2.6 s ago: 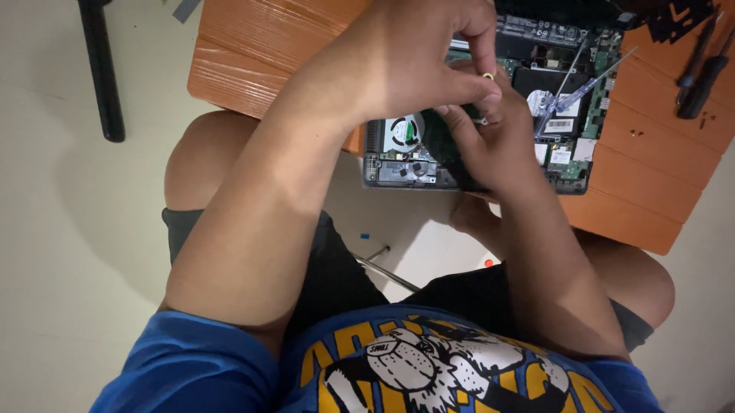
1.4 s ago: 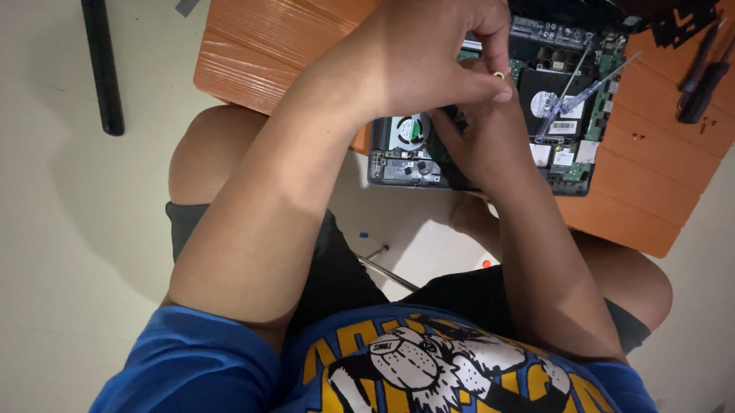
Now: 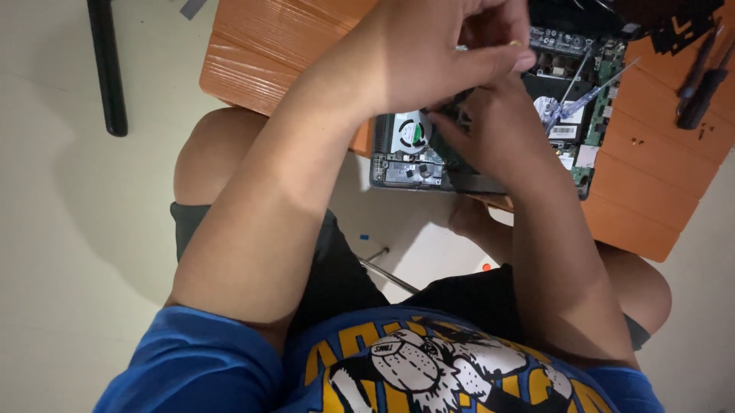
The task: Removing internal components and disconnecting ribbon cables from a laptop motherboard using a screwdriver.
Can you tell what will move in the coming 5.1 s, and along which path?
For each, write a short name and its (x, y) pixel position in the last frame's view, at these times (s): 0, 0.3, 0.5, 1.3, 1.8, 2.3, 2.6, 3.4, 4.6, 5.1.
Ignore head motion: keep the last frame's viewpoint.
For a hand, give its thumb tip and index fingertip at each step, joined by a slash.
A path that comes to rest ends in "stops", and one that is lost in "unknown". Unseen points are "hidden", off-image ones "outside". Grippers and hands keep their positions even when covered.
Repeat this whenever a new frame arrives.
black screwdriver with yellow cap: (488, 76) (478, 70) (470, 62) (442, 35) (427, 20) (426, 30) (433, 39) (439, 41) (514, 60) (492, 46)
left hand: (529, 53)/(513, 57) (527, 25)/(521, 2) unknown
right hand: (433, 113)/(447, 95) (433, 104)/(437, 99) (440, 100)/(441, 104) (734, 175)/(734, 176) (661, 153)/(649, 173) (648, 164)/(639, 167) (654, 155)/(655, 167) (657, 153)/(652, 157) (582, 129)/(579, 100) (572, 128)/(569, 99)

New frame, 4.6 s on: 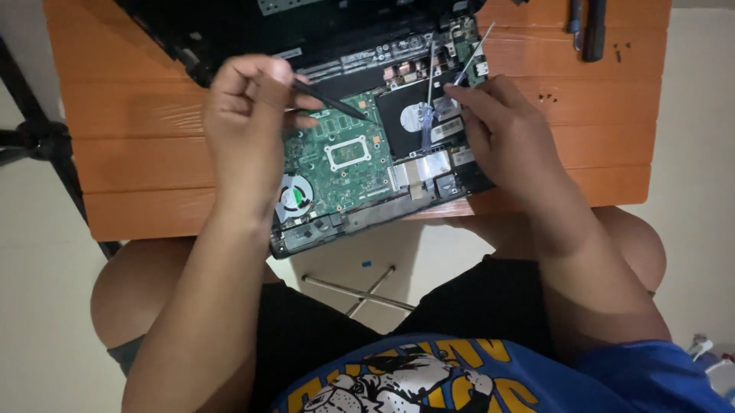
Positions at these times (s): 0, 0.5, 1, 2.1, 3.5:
black screwdriver with yellow cap: (330, 101) (305, 98) (300, 94) hidden hidden
clear-handled screwdriver: (462, 76) (459, 70) (467, 66) (418, 166) (367, 222)
left hand: (285, 67)/(285, 72) (232, 53)/(255, 67) (231, 50)/(252, 70) (206, 80)/(226, 92) (213, 81)/(231, 79)
right hand: (469, 112)/(450, 87) (460, 114)/(439, 92) (466, 109)/(451, 98) (428, 171)/(422, 166) (371, 246)/(352, 227)

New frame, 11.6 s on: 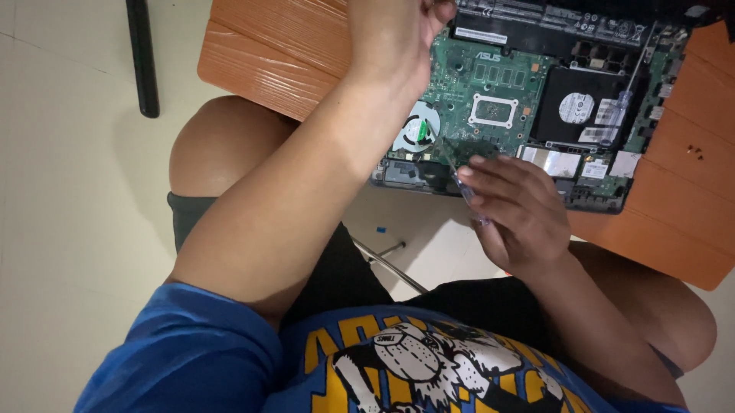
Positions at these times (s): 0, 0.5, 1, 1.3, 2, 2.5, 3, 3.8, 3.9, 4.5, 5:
black screwdriver with yellow cap: hidden outside (552, 5) outside outside outside outside outside outside outside outside
clear-handled screwdriver: (463, 184) (627, 146) outside outside (671, 106) (718, 118) (629, 111) (626, 110) (627, 110) (620, 107) (604, 107)
right hand: (472, 203)/(473, 204) (670, 167)/(678, 157) outside outside (656, 131)/(670, 137) (701, 127)/(701, 139) (610, 130)/(620, 146) (608, 127)/(615, 146) (608, 126)/(616, 145) (603, 129)/(604, 147) (580, 140)/(591, 139)

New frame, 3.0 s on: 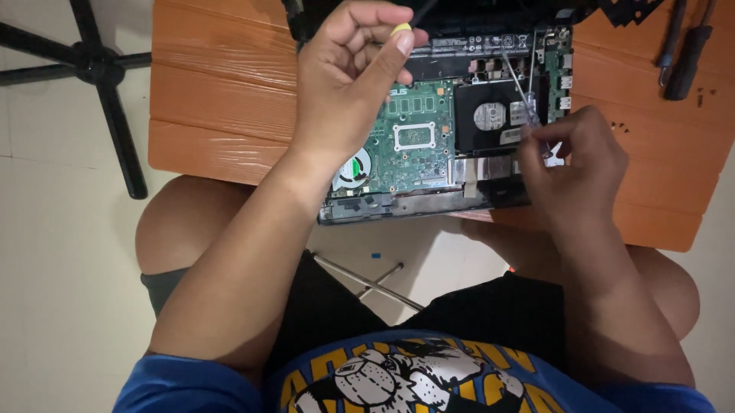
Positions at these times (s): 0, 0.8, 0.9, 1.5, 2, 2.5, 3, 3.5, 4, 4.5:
black screwdriver with yellow cap: (421, 13) (419, 16) (419, 16) (419, 19) (416, 22) (417, 23) (434, 16) (432, 24) (431, 142) (447, 135)
clear-handled screwdriver: (529, 109) (528, 108) (528, 108) (521, 107) (508, 110) (492, 112) stops
clear-handled screwdriver: (532, 87) (532, 87) (532, 87) (532, 87) (532, 87) (532, 87) (532, 87) (549, 87) (572, 74) (502, 112)
left hand: (410, 40)/(406, 22) (410, 39)/(408, 20) (410, 41)/(408, 21) (409, 40)/(409, 22) (408, 40)/(408, 20) (409, 40)/(408, 20) (406, 43)/(409, 31) (391, 38)/(411, 21) (423, 117)/(429, 120) (434, 94)/(447, 99)
right hand: (529, 125)/(539, 138) (527, 123)/(535, 140) (526, 122)/(535, 138) (523, 126)/(526, 142) (507, 140)/(513, 138) (500, 143)/(510, 142) (515, 132)/(529, 114) (564, 119)/(564, 82) (573, 122)/(559, 94) (527, 144)/(515, 129)

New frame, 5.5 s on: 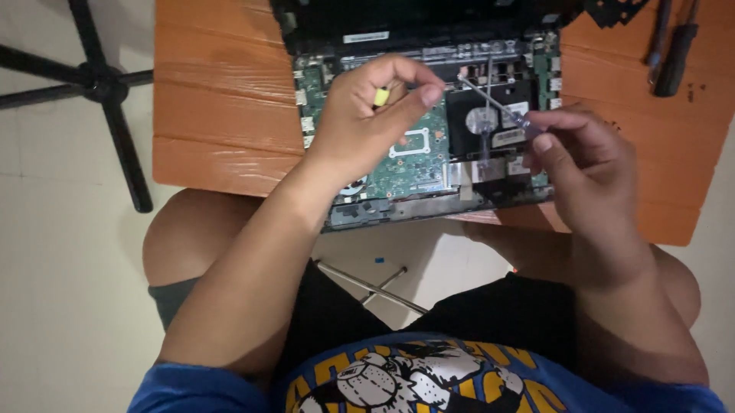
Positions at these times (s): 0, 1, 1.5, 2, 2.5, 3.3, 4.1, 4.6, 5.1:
black screwdriver with yellow cap: (380, 101) (345, 129) (346, 128) (345, 128) (343, 129) (346, 130) (351, 132) (336, 127) (372, 120)
clear-handled screwdriver: (487, 119) (487, 119) (487, 119) (487, 119) (487, 119) (488, 131) (617, 59) (594, 55) (594, 55)
clear-handled screwdriver: (514, 117) (643, 52) (595, 88) (585, 90) (578, 86) (571, 82) stops
left hand: (435, 90)/(435, 93) (371, 37)/(381, 57) (373, 37)/(380, 58) (371, 37)/(378, 59) (371, 38)/(376, 58) (369, 37)/(374, 59) (357, 35)/(365, 77) (314, 15)/(318, 82) (320, 43)/(358, 90)
right hand: (538, 135)/(531, 122) (664, 78)/(653, 68) (591, 109)/(597, 97) (572, 125)/(586, 98) (570, 115)/(574, 94) (484, 170)/(483, 164) (589, 93)/(591, 94) (583, 94)/(580, 85) (518, 139)/(498, 134)

